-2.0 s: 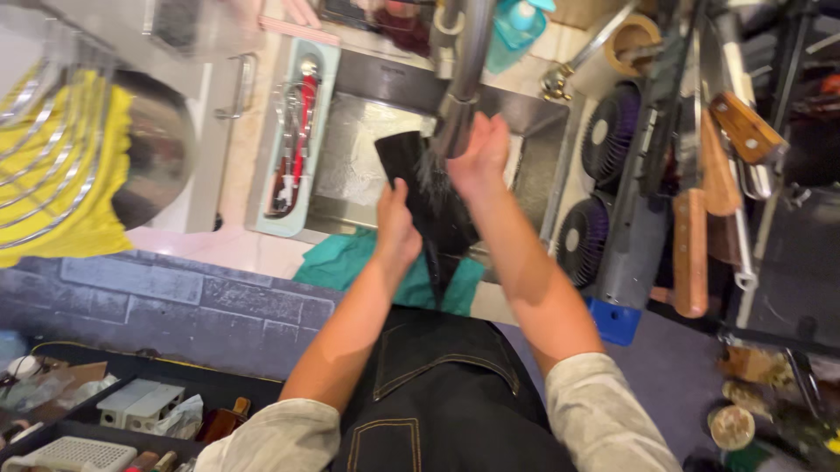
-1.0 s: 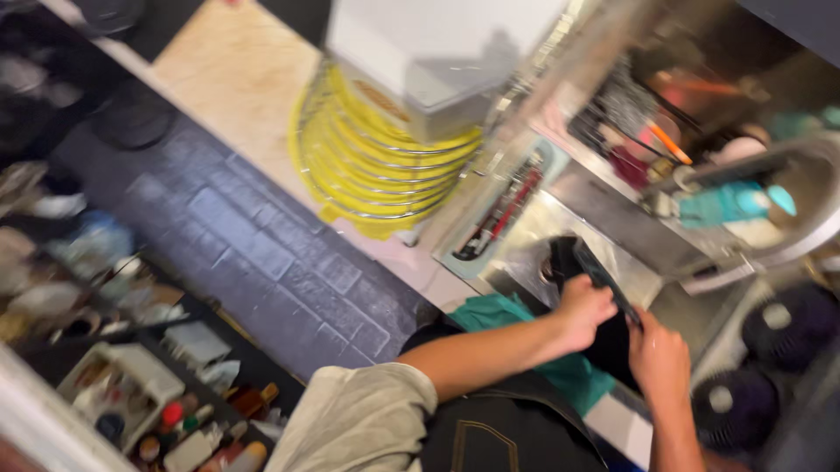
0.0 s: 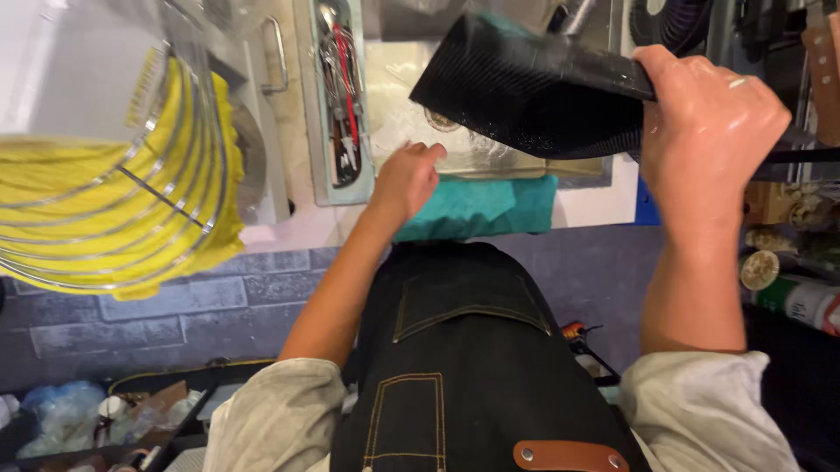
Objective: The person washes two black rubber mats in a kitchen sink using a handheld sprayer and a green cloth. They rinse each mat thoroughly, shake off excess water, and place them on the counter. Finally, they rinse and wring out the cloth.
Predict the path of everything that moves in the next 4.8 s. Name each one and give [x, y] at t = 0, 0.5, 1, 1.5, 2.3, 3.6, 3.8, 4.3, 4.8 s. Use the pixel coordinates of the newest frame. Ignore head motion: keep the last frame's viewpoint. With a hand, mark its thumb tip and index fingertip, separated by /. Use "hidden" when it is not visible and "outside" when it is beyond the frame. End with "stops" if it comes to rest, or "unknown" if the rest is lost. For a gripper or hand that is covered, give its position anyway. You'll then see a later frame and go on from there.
black rubber mat: [538, 92] [625, 158] [575, 183] [580, 148] [516, 184] [106, 172] [118, 162] [122, 152] [126, 137]
left hand: [432, 178]/[438, 159] [501, 241]/[505, 202] [424, 187]/[400, 157] [439, 163]/[438, 147] [466, 121]/[464, 113] [31, 169]/[19, 167] [51, 172]/[46, 169] [54, 166]/[40, 169] [116, 53]/[59, 22]
right hand: [666, 104]/[640, 69] [685, 130]/[666, 108] [594, 97]/[585, 78] [612, 70]/[605, 53] [593, 167]/[598, 144] [281, 174]/[303, 162] [293, 167]/[308, 151] [304, 160]/[316, 146] [292, 73]/[334, 57]

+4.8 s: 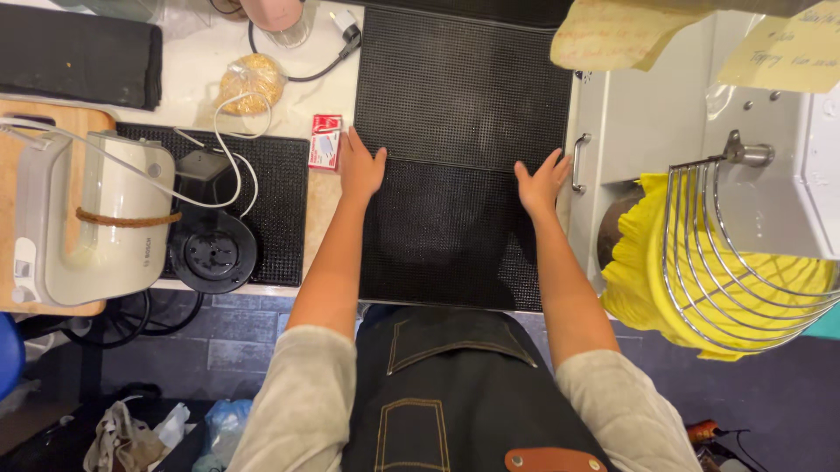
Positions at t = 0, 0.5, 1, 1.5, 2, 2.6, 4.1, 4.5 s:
black rubber mat: [462, 89] [453, 134] [445, 121] [380, 321] [434, 428] outside outside outside
green cloth: [824, 321] [824, 321] [824, 321] [824, 321] [824, 321] [824, 321] [786, 329] [575, 365]
left hand: [385, 148]/[350, 124] [377, 120]/[365, 122] [337, 130]/[332, 124] [316, 360]/[313, 348] [397, 451]/[397, 438] [667, 471]/[667, 456] [740, 360]/[726, 348] [557, 390]/[543, 379]
right hand: [520, 164]/[562, 151] [547, 139]/[560, 138] [541, 172]/[552, 160] [442, 395]/[446, 384] outside outside outside [620, 371]/[612, 347]

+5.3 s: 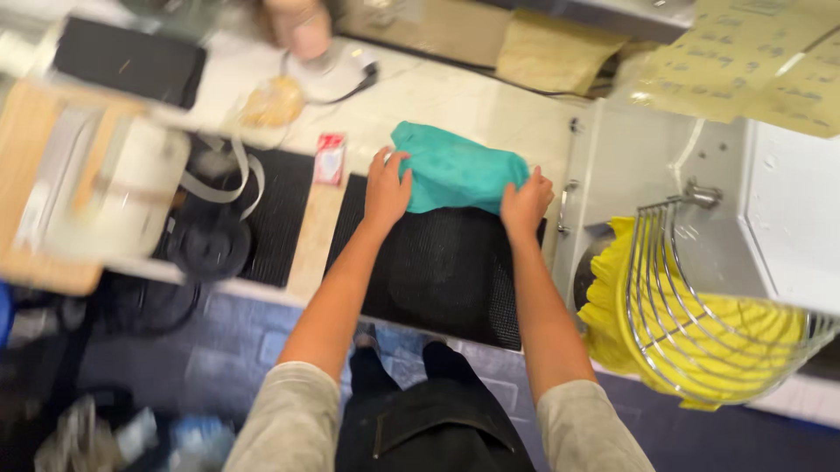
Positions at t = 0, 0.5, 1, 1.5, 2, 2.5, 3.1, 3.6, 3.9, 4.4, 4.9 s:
green cloth: [457, 173] [478, 102] [492, 116] [507, 130] [521, 117] [496, 274] outside [825, 456] outside outside outside
left hand: [408, 175]/[403, 156] [473, 103]/[467, 76] [425, 77]/[409, 56] [505, 113]/[497, 91] [500, 126]/[508, 93] [471, 233]/[479, 224] [595, 467]/[611, 459] [753, 461]/[770, 442] [780, 470]/[805, 448] outside outside
right hand: [513, 184]/[541, 168] [502, 97]/[541, 89] [451, 98]/[473, 90] [534, 120]/[560, 123] [530, 138]/[557, 126] [518, 294]/[521, 287] outside outside outside outside outside

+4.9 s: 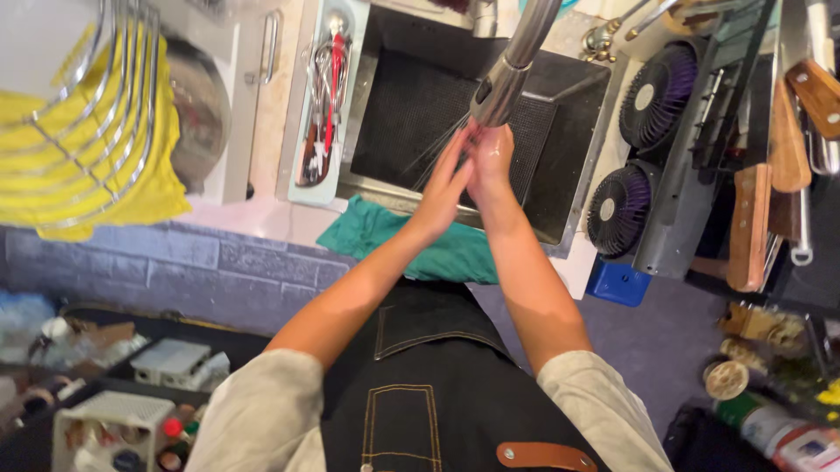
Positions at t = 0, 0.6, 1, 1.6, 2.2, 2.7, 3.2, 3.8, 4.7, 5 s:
metal faucet sprayer head: [496, 94] [504, 99] [456, 130] [433, 140] [439, 98] [438, 90] [420, 118] [436, 117] [512, 111] [509, 128]
left hand: [472, 167]/[463, 133] [488, 182]/[487, 163] [410, 209]/[401, 197] [412, 208]/[397, 202] [409, 209]/[398, 206] [407, 210]/[395, 206] [407, 192]/[404, 183] [382, 145]/[350, 136] [389, 160]/[383, 158] [394, 161]/[388, 158]
right hand: [491, 110]/[479, 120] [520, 61]/[585, 27] [428, 134]/[455, 117] [415, 148]/[438, 121] [414, 111]/[425, 88] [411, 99]/[427, 81] [398, 125]/[413, 110] [413, 116]/[435, 96] [493, 107]/[519, 95] [487, 127]/[517, 118]

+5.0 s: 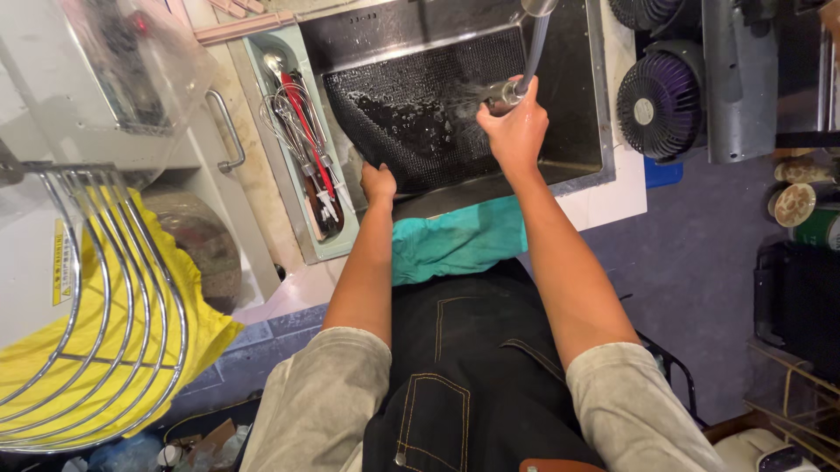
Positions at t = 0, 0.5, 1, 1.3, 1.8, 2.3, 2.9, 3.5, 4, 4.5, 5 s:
black rubber mat: [427, 115] [429, 117] [433, 113] [434, 114] [427, 111] [457, 142] [435, 175] [420, 155] [419, 131] [410, 121] [405, 125]
metal faucet sprayer head: [503, 94] [504, 120] [472, 136] [435, 116] [448, 120] [516, 109] [521, 109] [501, 109] [483, 133] [475, 92] [447, 86]
left hand: [383, 164]/[375, 163] [387, 164]/[377, 160] [365, 151]/[381, 161] [359, 154]/[382, 154] [381, 167]/[364, 155] [411, 140]/[404, 137] [484, 185]/[485, 170] [479, 184]/[462, 186] [364, 153]/[334, 151] [356, 153]/[319, 156] [348, 165]/[324, 168]
right hand: [481, 106]/[511, 84] [484, 134]/[510, 105] [449, 151]/[476, 128] [415, 126]/[446, 113] [426, 133]/[455, 111] [494, 121]/[531, 93] [497, 129]/[532, 95] [479, 124]/[503, 101] [461, 150]/[487, 129] [453, 103]/[480, 82] [425, 99]/[454, 80]

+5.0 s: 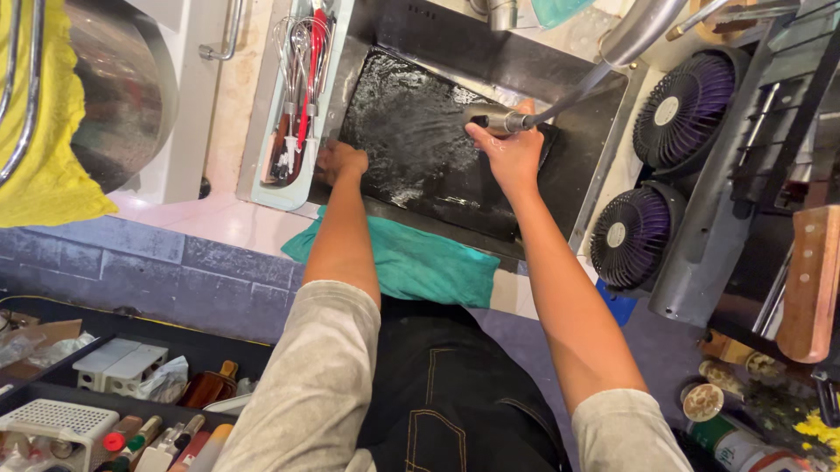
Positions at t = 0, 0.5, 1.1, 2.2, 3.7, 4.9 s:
black rubber mat: [433, 142] [440, 145] [452, 150] [476, 153] [482, 159] [435, 197]
metal faucet sprayer head: [493, 121] [473, 86] [441, 127] [475, 111] [515, 156] [523, 141]
left hand: [360, 155]/[335, 147] [372, 157]/[358, 145] [366, 139]/[361, 139] [404, 192]/[408, 159] [417, 188]/[414, 161] [420, 173]/[424, 140]
right hand: [469, 123]/[503, 119] [449, 91]/[472, 71] [423, 146]/[428, 122] [453, 124]/[476, 96] [489, 174]/[514, 152] [500, 157]/[520, 127]

